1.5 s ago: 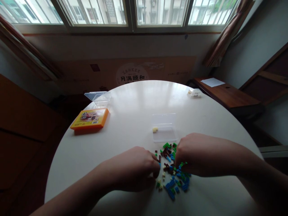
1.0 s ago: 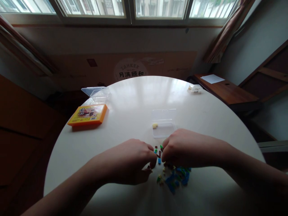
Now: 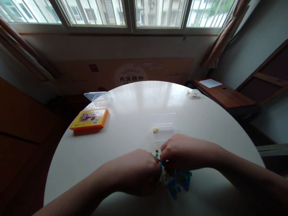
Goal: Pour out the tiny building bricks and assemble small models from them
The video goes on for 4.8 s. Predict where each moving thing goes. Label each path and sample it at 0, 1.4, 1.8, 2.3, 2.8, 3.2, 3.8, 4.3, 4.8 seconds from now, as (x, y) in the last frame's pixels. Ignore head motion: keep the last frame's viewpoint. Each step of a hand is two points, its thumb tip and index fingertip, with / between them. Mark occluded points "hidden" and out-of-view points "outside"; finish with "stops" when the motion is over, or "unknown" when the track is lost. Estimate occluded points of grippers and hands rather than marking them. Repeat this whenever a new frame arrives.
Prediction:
left hand: (152, 183)/(148, 186) (154, 161)/(152, 161) (152, 148)/(153, 146) (151, 142)/(158, 138) (149, 142)/(157, 140) stops
right hand: (169, 164)/(167, 170) (171, 147)/(168, 149) (166, 132)/(163, 134) (165, 132)/(162, 134) (165, 132)/(162, 134) (163, 132)/(162, 135) (162, 132)/(158, 133) stops

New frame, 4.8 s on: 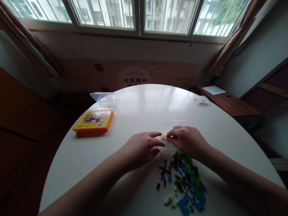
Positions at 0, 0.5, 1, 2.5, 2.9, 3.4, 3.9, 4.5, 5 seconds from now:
left hand: (157, 150)/(166, 148) (156, 150)/(166, 148) (157, 150)/(166, 148) (162, 150)/(164, 152) stops
right hand: (170, 137)/(167, 139) (169, 137)/(167, 139) (168, 136)/(167, 139) (191, 186)/(191, 193) (193, 188)/(199, 194) (195, 192)/(195, 199) (190, 188)/(197, 195) (188, 184)/(195, 191) (187, 189)/(193, 195)

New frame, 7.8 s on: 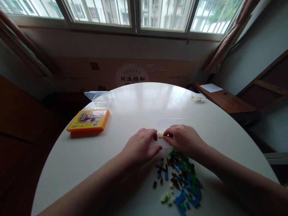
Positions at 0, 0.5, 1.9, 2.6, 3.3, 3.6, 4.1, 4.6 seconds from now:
left hand: (160, 148)/(156, 143) (160, 147)/(156, 143) (158, 166)/(148, 166) (160, 195)/(158, 193) (141, 184)/(137, 183) (142, 159)/(138, 161) (148, 154)/(147, 158) (146, 156)/(146, 160)
right hand: (167, 136)/(165, 138) (167, 136)/(164, 138) (187, 154)/(193, 162) unknown

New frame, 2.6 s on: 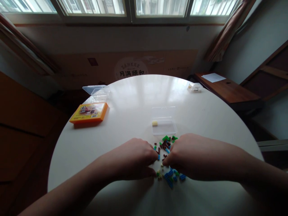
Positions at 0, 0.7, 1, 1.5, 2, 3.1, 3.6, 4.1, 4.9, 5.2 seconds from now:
tiny pale yellow brick: (161, 164) (161, 164) (161, 164) (161, 164) (161, 164) (161, 164) (159, 125) (158, 125) (156, 124) (156, 124)
left hand: (150, 172)/(148, 170) (134, 164)/(130, 163) (136, 144)/(133, 146) (141, 140)/(140, 144) (139, 142)/(140, 145) (144, 141)/(145, 144) stops

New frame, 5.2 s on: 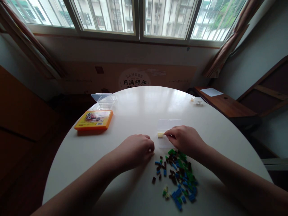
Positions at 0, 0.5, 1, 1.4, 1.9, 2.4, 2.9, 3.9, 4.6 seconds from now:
tiny pale yellow brick: hidden (153, 153) (154, 153) (153, 154) (154, 154) (157, 143) (160, 142) (167, 137) (166, 137)
left hand: (150, 154)/(151, 157) (150, 154)/(151, 157) (149, 154)/(151, 157) (149, 153)/(152, 155) (150, 154)/(153, 157) (155, 144)/(156, 145) (159, 143)/(159, 144) (153, 142)/(162, 141) (154, 144)/(162, 141)
right hand: (168, 136)/(164, 136) (167, 135)/(164, 136) (167, 135)/(164, 136) (169, 134)/(165, 135) (169, 136)/(165, 137) (165, 142)/(161, 144) (162, 144)/(160, 144) (170, 136)/(168, 139) (169, 137)/(166, 138)

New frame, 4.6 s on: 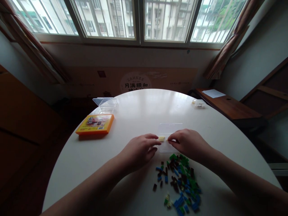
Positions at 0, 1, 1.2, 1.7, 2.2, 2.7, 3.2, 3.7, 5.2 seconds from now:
left hand: (155, 149)/(163, 146) (155, 149)/(163, 147) (155, 149)/(163, 147) (155, 149)/(163, 146) (155, 149)/(163, 146) (155, 149)/(163, 146) (155, 149)/(163, 146) (156, 149)/(163, 145) (158, 190)/(157, 204)
right hand: (171, 141)/(168, 143) (169, 141)/(165, 142) (169, 140)/(165, 142) (170, 141)/(168, 146) (169, 141)/(165, 142) (169, 140)/(165, 141) (169, 140)/(165, 141) (172, 140)/(168, 141) (198, 181)/(204, 194)

